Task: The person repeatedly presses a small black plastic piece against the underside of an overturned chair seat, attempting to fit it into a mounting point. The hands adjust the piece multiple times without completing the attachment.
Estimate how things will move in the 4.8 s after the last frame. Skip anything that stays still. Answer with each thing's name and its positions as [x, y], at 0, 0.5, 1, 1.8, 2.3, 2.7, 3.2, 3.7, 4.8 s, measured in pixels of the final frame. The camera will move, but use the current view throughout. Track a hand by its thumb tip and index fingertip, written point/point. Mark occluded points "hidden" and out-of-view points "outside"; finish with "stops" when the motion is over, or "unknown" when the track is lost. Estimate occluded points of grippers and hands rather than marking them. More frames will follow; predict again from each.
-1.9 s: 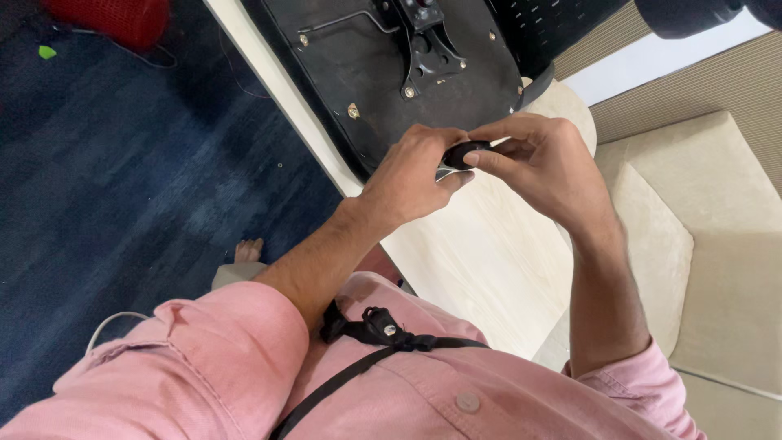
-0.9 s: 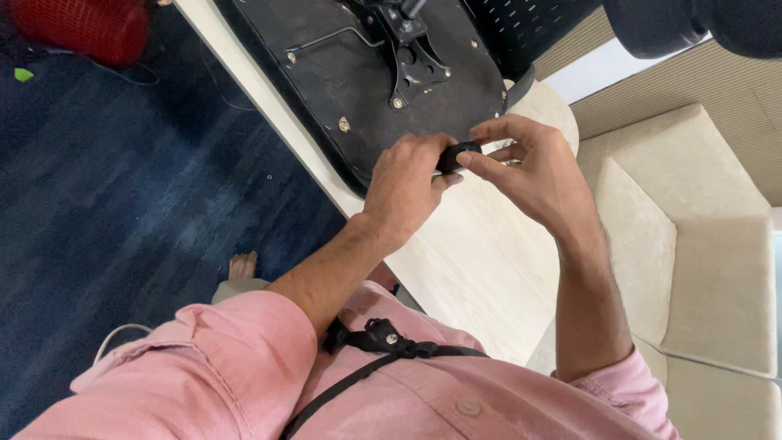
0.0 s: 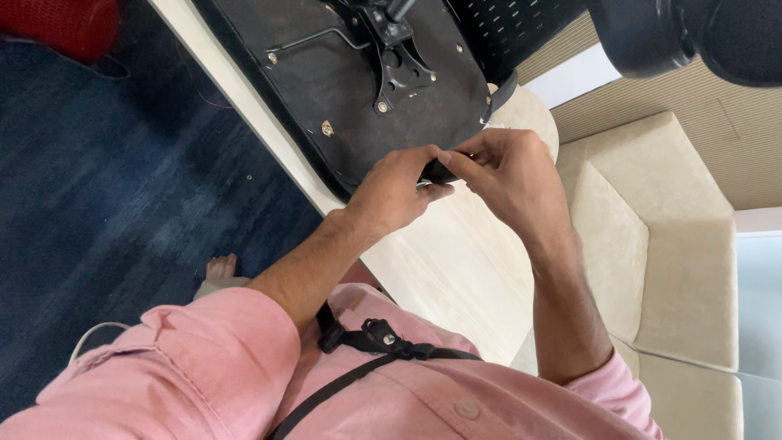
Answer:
right hand: [441, 156]/[458, 156] [453, 175]/[439, 140] [454, 170]/[442, 130] [445, 165]/[457, 140] [446, 178]/[439, 150] [462, 180]/[432, 152] [444, 158]/[445, 155] [441, 174]/[437, 144] [453, 161]/[459, 148]

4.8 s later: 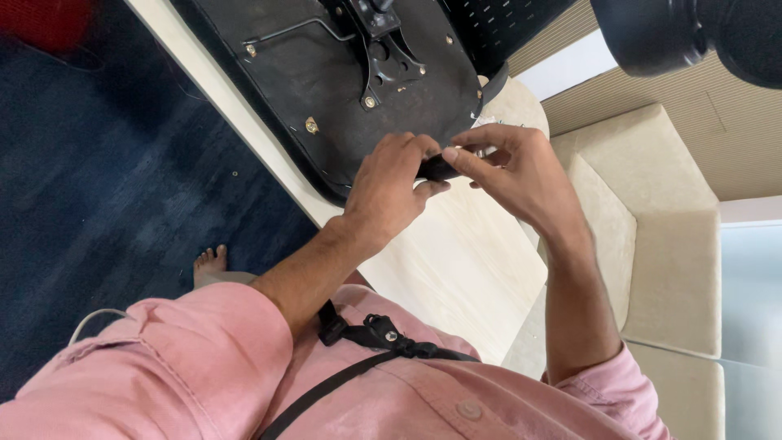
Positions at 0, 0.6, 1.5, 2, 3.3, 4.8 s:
black-handled screwdriver: [436, 167] [443, 171] [445, 164] [432, 165] [409, 169] [412, 175]
left hand: [443, 183]/[433, 153] [450, 194]/[445, 141] [449, 180]/[442, 154] [409, 183]/[403, 175] [358, 193]/[359, 189] [372, 187]/[369, 187]
right hand: [452, 157]/[457, 143] [457, 172]/[456, 155] [463, 154]/[470, 155] [448, 164]/[446, 137] [413, 157]/[433, 164] [420, 177]/[425, 170]

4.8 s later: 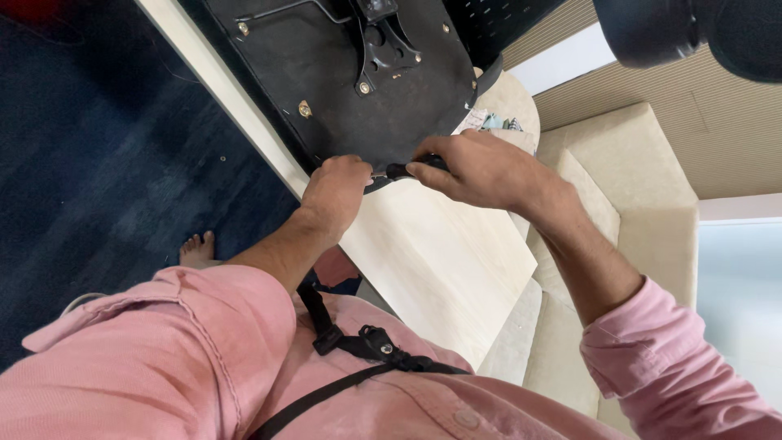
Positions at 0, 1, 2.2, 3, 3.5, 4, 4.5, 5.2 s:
black-handled screwdriver: [402, 169] [404, 170] [402, 162] [399, 163] [405, 161] [410, 150] stops
left hand: [360, 180]/[358, 180] [360, 181]/[358, 183] [369, 180]/[360, 183] [392, 184]/[382, 152] [404, 177]/[396, 163] [413, 173]/[408, 145] [413, 171]/[402, 152] [414, 174]/[402, 152]
right hand: [410, 171]/[415, 164] [415, 183]/[415, 165] [410, 183]/[398, 133] [415, 168]/[396, 150] [418, 145]/[442, 169] [419, 150]/[427, 133] [411, 163]/[415, 118] [426, 155]/[433, 130]

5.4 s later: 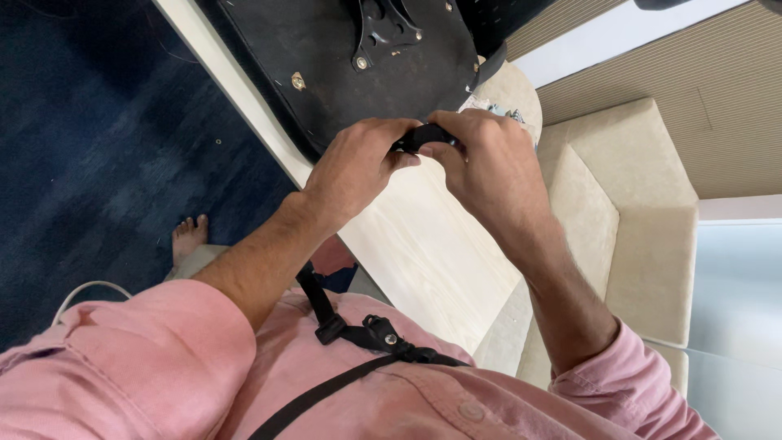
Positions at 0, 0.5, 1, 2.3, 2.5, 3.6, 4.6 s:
black-handled screwdriver: [419, 137] [418, 137] [419, 144] [431, 134] [437, 136] [430, 149] [432, 142]
left hand: [419, 157]/[419, 127] [418, 154]/[415, 126] [438, 170]/[406, 133] [445, 161]/[431, 124] [447, 158]/[440, 126] [448, 170]/[432, 119] [445, 170]/[431, 115]
right hand: [429, 144]/[433, 123] [429, 147]/[411, 116] [437, 137]/[449, 132] [448, 142]/[442, 122] [452, 140]/[433, 108] [440, 130]/[445, 131] [454, 130]/[470, 143]

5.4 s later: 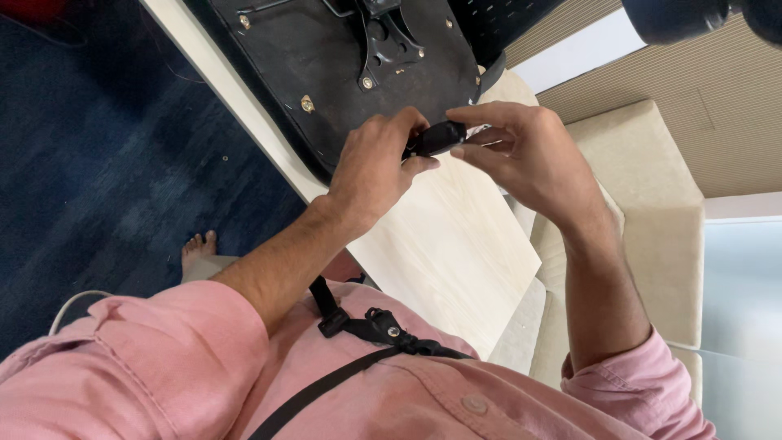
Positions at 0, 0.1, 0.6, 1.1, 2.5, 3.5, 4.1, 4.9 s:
black-handled screwdriver: [435, 138] [438, 143] [447, 152] [440, 151] [424, 156] [428, 168] [429, 168] [415, 170]
left hand: [436, 162]/[424, 130] [437, 166]/[426, 143] [452, 171]/[440, 141] [436, 166]/[429, 159] [417, 171]/[408, 164] [417, 178]/[410, 164] [425, 180]/[409, 165] [421, 188]/[411, 160]
right hand: [454, 149]/[452, 110] [463, 153]/[465, 126] [472, 154]/[479, 132] [441, 166]/[441, 125] [420, 168]/[431, 155] [440, 186]/[436, 153] [430, 153]/[449, 188] [419, 173]/[422, 170]

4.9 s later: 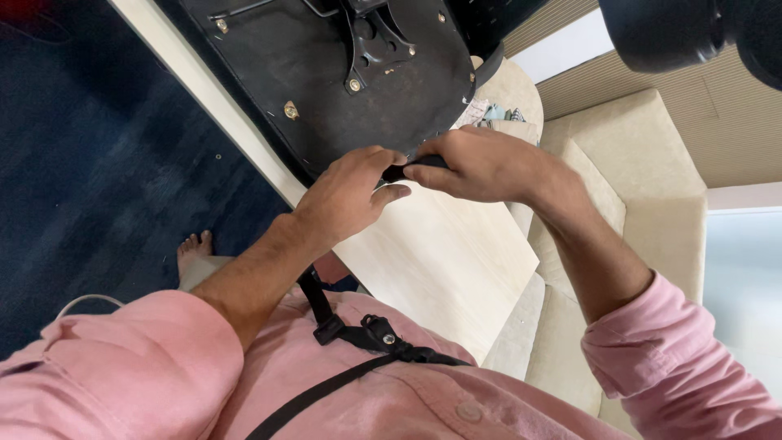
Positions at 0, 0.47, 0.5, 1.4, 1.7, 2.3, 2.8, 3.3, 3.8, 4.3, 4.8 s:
black-handled screwdriver: [404, 170] [402, 158] [402, 158] [408, 153] [414, 149] [423, 147] [406, 164] [404, 161] [404, 167] [392, 165] [388, 167]
left hand: [411, 187]/[401, 159] [408, 169]/[395, 158] [407, 169]/[395, 160] [402, 163]/[398, 154] [407, 166]/[404, 152] [409, 166]/[404, 153] [412, 175]/[401, 154] [407, 173]/[396, 157] [399, 181]/[392, 171] [354, 174]/[349, 178] [348, 181]/[344, 183]
right hand: [407, 173]/[412, 169] [397, 133]/[432, 175] [397, 132]/[433, 174] [416, 136]/[443, 155] [420, 159]/[422, 137] [414, 163]/[428, 141] [413, 134]/[418, 154] [405, 169]/[410, 154] [406, 189]/[404, 166] [402, 149]/[426, 178] [403, 198]/[386, 155]

